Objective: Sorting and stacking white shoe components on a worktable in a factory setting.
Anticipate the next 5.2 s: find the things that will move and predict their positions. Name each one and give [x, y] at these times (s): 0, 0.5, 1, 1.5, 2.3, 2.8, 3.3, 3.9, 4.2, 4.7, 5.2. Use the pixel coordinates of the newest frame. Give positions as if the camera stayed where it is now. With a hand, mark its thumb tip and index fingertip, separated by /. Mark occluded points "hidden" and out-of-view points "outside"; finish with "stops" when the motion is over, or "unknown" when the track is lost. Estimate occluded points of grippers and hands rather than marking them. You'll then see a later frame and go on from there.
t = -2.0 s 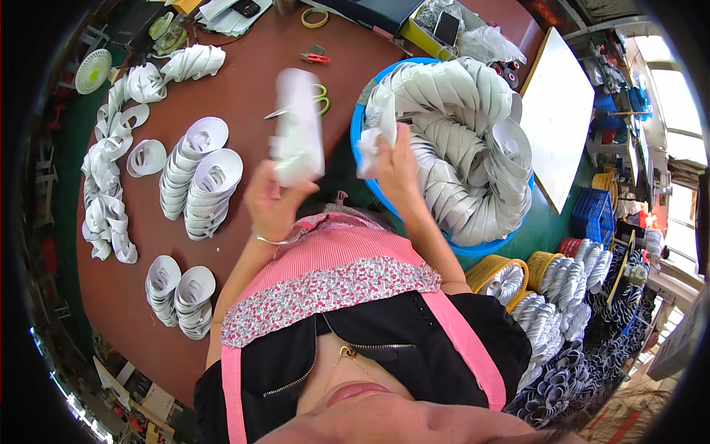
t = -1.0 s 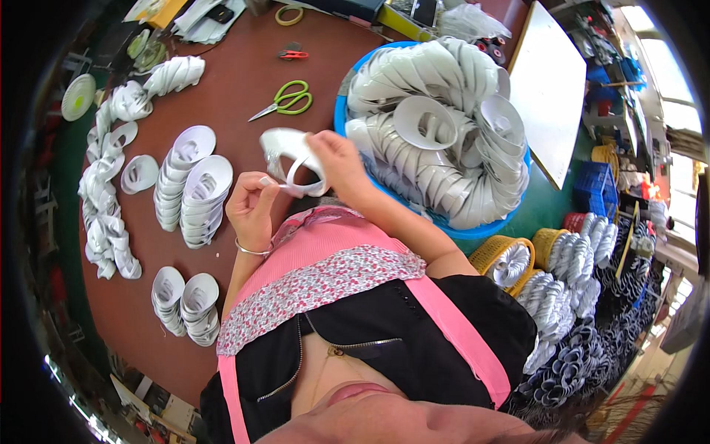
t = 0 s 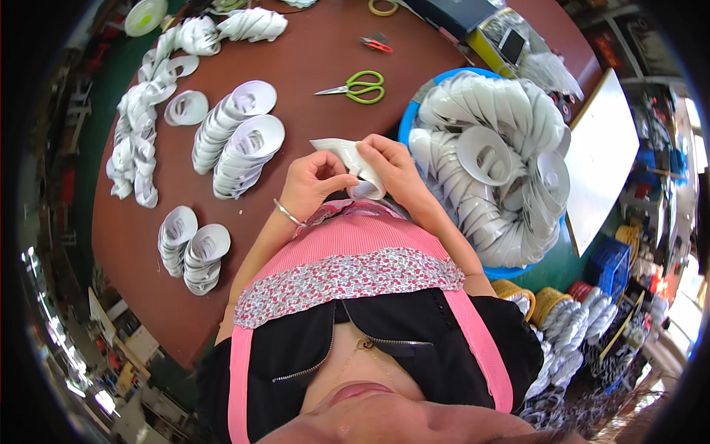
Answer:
white sandal upper: [353, 164] [291, 126] [280, 127] [274, 127] [274, 127] [274, 127] [274, 127] [274, 127] hidden hidden hidden
stack of white sandal uppers: [246, 155] [246, 155] [255, 158] [249, 155] [249, 155] [249, 155] [249, 155] [249, 155] [261, 151] [269, 160] [270, 164]
thin white ribbon: hidden hidden hidden hidden hidden [320, 219] [299, 178] [306, 167] [311, 164] [296, 172] [297, 171]
left hand: [352, 178]/[348, 175] [265, 162]/[267, 155] [235, 191]/[231, 191] [227, 194]/[225, 197] [313, 231]/[316, 227] [298, 225]/[318, 225] [310, 216]/[320, 224] [276, 189]/[278, 185] [225, 166]/[220, 162] [226, 192]/[234, 192] [239, 196]/[252, 188]
right hand: [362, 145]/[359, 159] [283, 137]/[287, 134] [254, 143]/[268, 144] [319, 141]/[320, 137] [338, 201]/[352, 191] [318, 226]/[318, 231] [302, 185]/[297, 196] [309, 105]/[302, 109] [299, 118]/[302, 118] [279, 143]/[276, 143] [275, 157]/[269, 156]

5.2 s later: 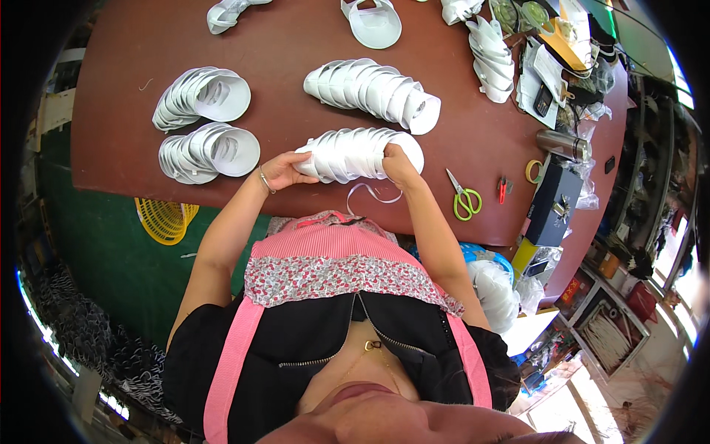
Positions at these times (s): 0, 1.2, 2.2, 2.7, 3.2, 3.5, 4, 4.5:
stack of white sandal uppers: [357, 155] [369, 203] [376, 226] [350, 175] [330, 156] [323, 155] [330, 164] [329, 164]
thin white ribbon: [371, 191] [392, 246] [357, 221] [342, 212] [359, 205] [352, 202] [338, 208] [335, 213]
left hand: [310, 152]/[322, 152] [311, 211]/[336, 213] [290, 230]/[343, 226] [305, 141]/[323, 161] [263, 138]/[266, 144] [239, 157]/[231, 146] [232, 159]/[229, 147] [178, 141]/[178, 135]
right hand: [370, 160]/[363, 147] [372, 224]/[371, 201] [373, 261]/[387, 207] [355, 191]/[352, 170] [348, 149]/[341, 152] [355, 158]/[354, 156] [276, 163]/[275, 153] [248, 147]/[249, 144]

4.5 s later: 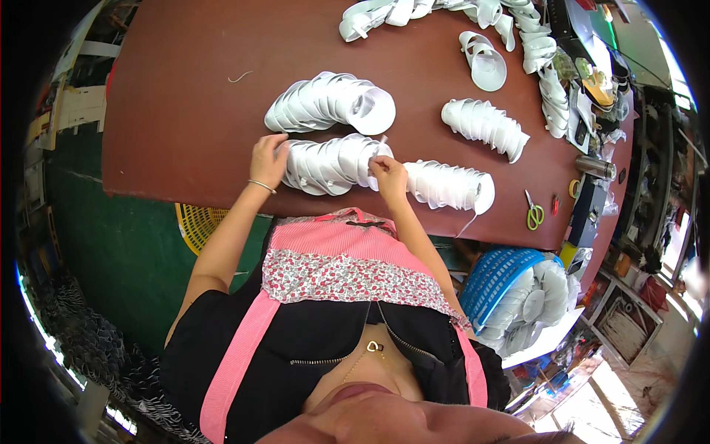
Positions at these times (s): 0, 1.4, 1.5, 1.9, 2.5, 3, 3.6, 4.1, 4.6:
stack of white sandal uppers: [334, 164] [341, 187] [341, 187] [344, 184] [345, 184] [337, 175] [341, 164] [334, 163] [320, 162]
thin white ribbon: [466, 225] [465, 222] [467, 222] [470, 221] [471, 219] [469, 218] [395, 173] [214, 168] [388, 177]
left hand: [291, 148]/[287, 142] [304, 188]/[316, 192] [305, 186]/[317, 193] [305, 180]/[319, 189] [305, 178]/[320, 188] [297, 147]/[313, 163] [276, 149]/[283, 151] [149, 170]/[149, 172] [396, 184]/[395, 174]
right hand: [374, 163]/[374, 160] [349, 181]/[342, 174] [349, 185]/[342, 177] [352, 193]/[347, 179] [351, 192]/[344, 180] [348, 174]/[341, 165] [294, 182]/[285, 153] [307, 182]/[304, 148] [449, 188]/[463, 181]

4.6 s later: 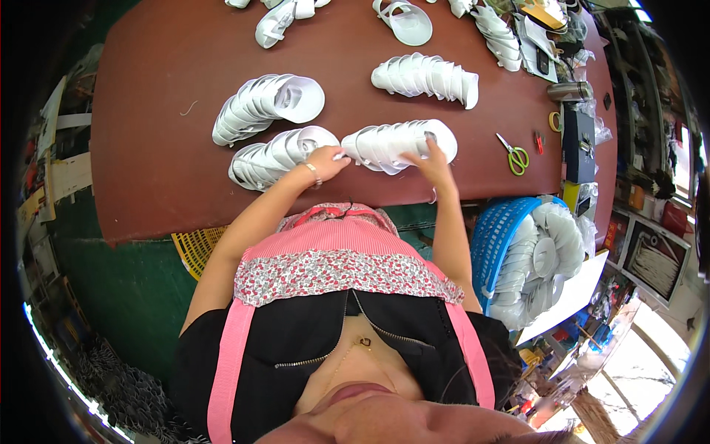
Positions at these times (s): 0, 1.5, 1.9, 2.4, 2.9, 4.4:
stack of white sandal uppers: [399, 145] [349, 141] [342, 140] [346, 142] [358, 141] [365, 138]
thin white ribbon: [339, 157] [200, 161] [232, 166] [221, 155] [394, 163] [394, 159]
left hand: [348, 161]/[348, 152] [165, 138]/[169, 126] [240, 168]/[228, 144] [259, 172]/[256, 153] [273, 155]/[266, 136] [294, 158]/[310, 132]
right hand: [407, 152]/[422, 142] [374, 138]/[394, 124] [369, 139]/[383, 126] [374, 150]/[383, 139] [388, 159]/[395, 150] [403, 150]/[407, 142]

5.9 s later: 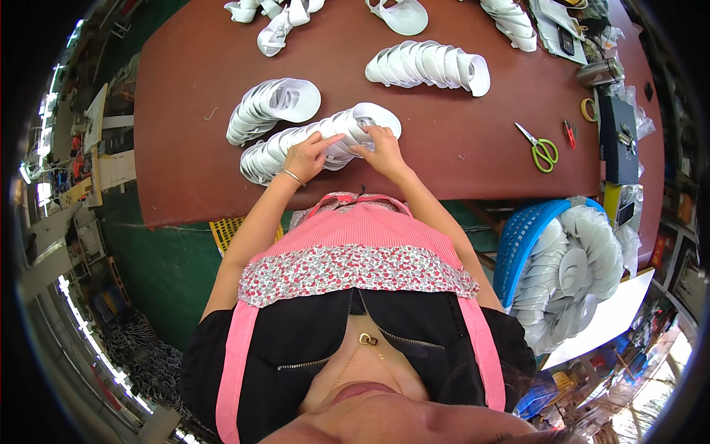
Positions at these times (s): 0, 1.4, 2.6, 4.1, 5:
stack of white sandal uppers: [272, 108] [272, 108] [272, 108] [272, 118] [264, 121]
left hand: [322, 153]/[342, 134] [341, 140]/[327, 143] [236, 143]/[242, 146] [266, 136]/[264, 125] [240, 137]/[256, 133]
right hand: [356, 146]/[364, 129] [350, 148]/[358, 137] [248, 126]/[250, 129] [283, 120]/[287, 115] [276, 126]/[284, 120]

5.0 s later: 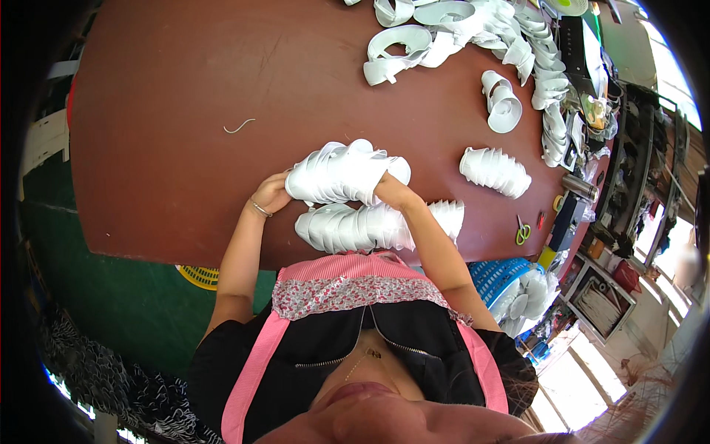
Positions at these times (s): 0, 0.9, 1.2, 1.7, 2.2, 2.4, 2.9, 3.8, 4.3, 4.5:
stack of white sandal uppers: [346, 174] [363, 172] [376, 178] stops
stack of white sandal uppers: [495, 171] [495, 171] [495, 171] [495, 171] [482, 162] [473, 159] [467, 161] [464, 186] [462, 193] [464, 194]
thin white ribbon: hidden [287, 181] [442, 167] [466, 177] [443, 163] [424, 153] [429, 143] [466, 245] stops
left hand: [290, 173]/[309, 170] [393, 175]/[399, 154] [388, 169]/[393, 150] [460, 188]/[459, 175] [439, 167]/[436, 165] [427, 152]/[423, 151] [426, 153]/[425, 152] [440, 198]/[444, 192] [431, 206]/[435, 198] [433, 209]/[438, 201]
right hand: [358, 184]/[353, 167] [384, 168]/[380, 163] [490, 168]/[501, 158] [468, 179]/[467, 177] [517, 182]/[515, 178] [504, 173]/[501, 172] [484, 166]/[477, 156] [478, 203]/[465, 185] [478, 212]/[469, 202] [479, 209]/[470, 194]

